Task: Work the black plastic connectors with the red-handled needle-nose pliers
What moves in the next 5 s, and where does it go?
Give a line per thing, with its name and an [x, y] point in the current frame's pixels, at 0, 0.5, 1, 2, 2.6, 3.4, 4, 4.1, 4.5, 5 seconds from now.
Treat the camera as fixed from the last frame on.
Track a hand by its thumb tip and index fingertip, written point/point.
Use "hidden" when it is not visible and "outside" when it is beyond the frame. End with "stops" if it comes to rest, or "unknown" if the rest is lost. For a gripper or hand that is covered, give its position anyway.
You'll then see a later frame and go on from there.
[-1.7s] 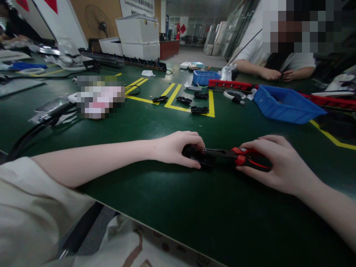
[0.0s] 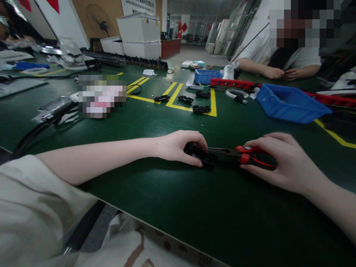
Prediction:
left hand: [201, 166]/[205, 153] [202, 166]/[205, 154] [202, 165]/[205, 153] [201, 165]/[205, 154] [202, 165]/[208, 155] [203, 163]/[204, 153] [203, 163]/[211, 148] [202, 162]/[212, 149] [201, 161]/[213, 152] [202, 162]/[207, 151]
right hand: [244, 163]/[241, 149] [245, 164]/[242, 150] [245, 163]/[242, 149] [244, 164]/[242, 151] [246, 160]/[250, 140] [243, 161]/[239, 145] [241, 161]/[240, 149] [242, 162]/[241, 149] [245, 163]/[242, 149] [244, 162]/[243, 151]

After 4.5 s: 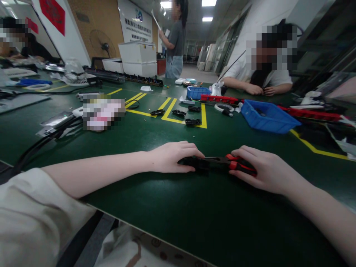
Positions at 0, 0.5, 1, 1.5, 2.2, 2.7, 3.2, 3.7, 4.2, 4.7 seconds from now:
left hand: [192, 169]/[203, 160] [194, 170]/[198, 160] [195, 171]/[195, 158] [193, 168]/[195, 158] [197, 159]/[197, 163] [197, 161]/[198, 164] [195, 161]/[198, 163] [193, 170]/[198, 159] [193, 170]/[202, 149] [192, 170]/[201, 152]
right hand: [231, 170]/[229, 157] [230, 169]/[229, 160] [227, 169]/[227, 158] [228, 169]/[228, 157] [230, 169]/[231, 155] [228, 169]/[228, 155] stops

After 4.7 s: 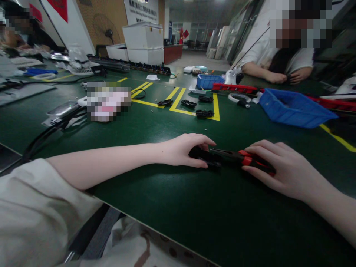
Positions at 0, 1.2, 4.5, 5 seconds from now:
red-handled needle-nose pliers: [243, 157] [242, 161] [254, 153] [254, 153]
black plastic connector: [205, 156] [205, 156] [207, 145] [201, 134]
left hand: [205, 167]/[216, 148] [206, 166]/[216, 149] [209, 138]/[210, 145] [204, 129]/[203, 134]
right hand: [244, 166]/[241, 156] [249, 170]/[252, 154] unknown

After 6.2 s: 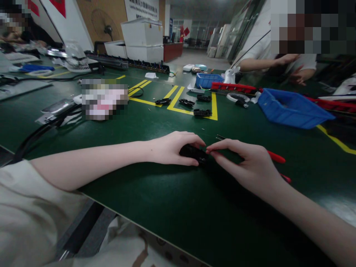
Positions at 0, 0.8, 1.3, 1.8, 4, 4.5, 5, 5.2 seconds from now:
red-handled needle-nose pliers: [273, 156] [273, 156] [273, 156] [273, 156] [273, 156] [273, 156] [245, 149] [245, 152]
black plastic connector: [194, 154] [194, 157] [195, 160] [195, 167] [199, 162] [200, 151] [202, 146] [207, 143]
small metal pin: [206, 152] hidden hidden [200, 162] hidden hidden hidden hidden
left hand: [199, 166]/[206, 150] [197, 172]/[201, 156] [195, 170]/[199, 161] [191, 177]/[198, 163] [201, 169]/[210, 157] [203, 158]/[207, 149] [207, 153]/[208, 145] [212, 153]/[211, 144]
right hand: [214, 151]/[206, 151] [206, 152]/[204, 157] [204, 157]/[201, 160] [205, 160]/[202, 163] unknown

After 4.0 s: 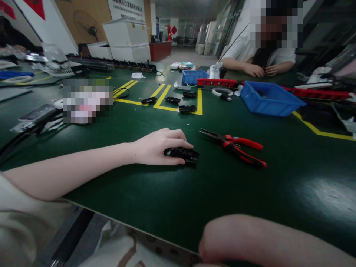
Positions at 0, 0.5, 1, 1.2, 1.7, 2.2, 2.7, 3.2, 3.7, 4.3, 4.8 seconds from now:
red-handled needle-nose pliers: [232, 143] [232, 143] [226, 139] [226, 142] [224, 143] [224, 143] [227, 141] [228, 141] [228, 143] [226, 143] [225, 144]
black plastic connector: [182, 155] [183, 145] [186, 140] [190, 137] [189, 139] [189, 139] [191, 141] [195, 142] [192, 143] stops
left hand: [184, 162]/[193, 149] [186, 151]/[190, 143] [190, 146]/[192, 138] [195, 145]/[195, 138] [193, 146]/[196, 138] [192, 146]/[195, 138] [193, 150]/[198, 140] [192, 146]/[201, 139] [195, 156]/[203, 138] [195, 154]/[201, 139] [198, 153]/[202, 140]

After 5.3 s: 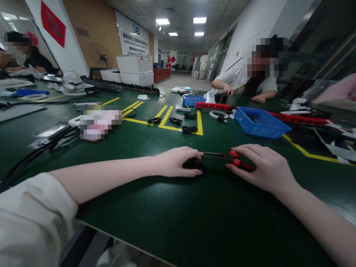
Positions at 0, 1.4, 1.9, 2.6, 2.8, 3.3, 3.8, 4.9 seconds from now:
red-handled needle-nose pliers: [233, 159] [233, 162] [231, 165] [231, 168] stops
black plastic connector: [195, 165] [202, 172] [202, 172] [199, 172] [199, 172] [198, 169] stops
left hand: [199, 175]/[201, 164] [200, 161]/[201, 161] [203, 164]/[202, 162] [203, 184]/[204, 167] [202, 180]/[206, 169] [200, 177]/[202, 169] stops
right hand: [229, 164]/[231, 152] [228, 166]/[229, 153] [225, 170]/[227, 160] [226, 171]/[228, 166] stops

